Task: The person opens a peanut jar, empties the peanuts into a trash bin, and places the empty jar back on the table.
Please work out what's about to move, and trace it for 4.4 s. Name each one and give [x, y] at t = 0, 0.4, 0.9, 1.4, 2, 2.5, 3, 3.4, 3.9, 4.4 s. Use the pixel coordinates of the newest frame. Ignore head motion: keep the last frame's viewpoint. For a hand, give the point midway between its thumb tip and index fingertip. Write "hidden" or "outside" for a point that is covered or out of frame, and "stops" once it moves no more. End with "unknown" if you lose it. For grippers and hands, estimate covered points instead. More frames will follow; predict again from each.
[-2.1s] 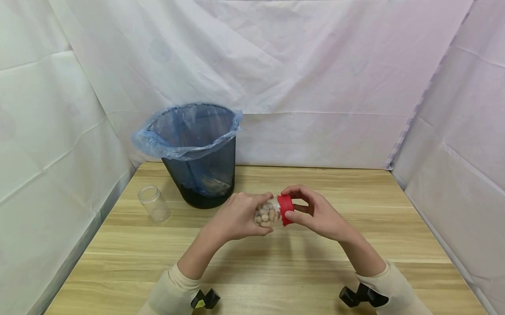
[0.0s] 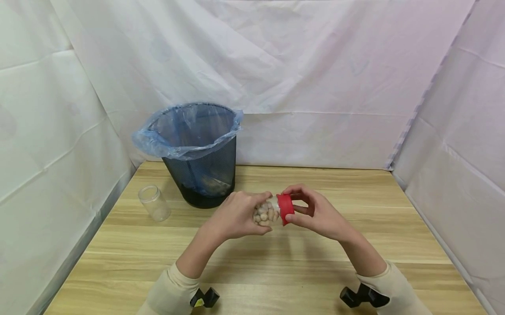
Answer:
clear plastic peanut jar: [266, 211] [267, 212] [267, 212] [266, 209] [264, 197] [261, 190] [258, 186] stops
red scalloped jar lid: [286, 209] [288, 210] [289, 210] [292, 206] [298, 199] [300, 191] [304, 189] [304, 192] [300, 195] [300, 197]
bunch of peanuts: [264, 214] [265, 214] [265, 215] [264, 212] [260, 200] [257, 194] [254, 191] stops
left hand: [271, 216] [273, 217] [273, 217] [271, 213] [268, 199] [266, 191] stops
right hand: [284, 207] [286, 202] [285, 204] [289, 200] [299, 192] [303, 186] [304, 186] [306, 188] [304, 192] [305, 195]

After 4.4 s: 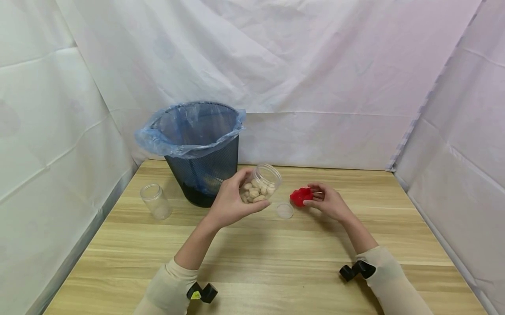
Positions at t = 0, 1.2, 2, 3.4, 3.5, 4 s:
clear plastic peanut jar: [259, 186] [257, 183] [251, 180] [187, 152] [184, 146] [172, 123]
bunch of peanuts: [256, 191] [255, 188] [250, 184] [183, 159] [180, 154] [168, 128]
left hand: [265, 188] [263, 186] [257, 184] [194, 158] [189, 153] [177, 131]
right hand: [307, 195] [311, 192] [315, 187] [319, 191] stops

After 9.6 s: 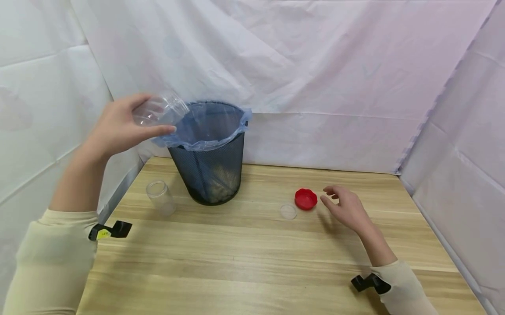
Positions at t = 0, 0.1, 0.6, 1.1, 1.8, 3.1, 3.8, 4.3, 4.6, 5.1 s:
clear plastic peanut jar: [160, 111] [159, 112] [145, 125] [140, 162] [160, 193] [189, 212] stops
left hand: [168, 115] [166, 116] [153, 129] [147, 165] [166, 195] [192, 214] [191, 212] [188, 209] [184, 201] [182, 193]

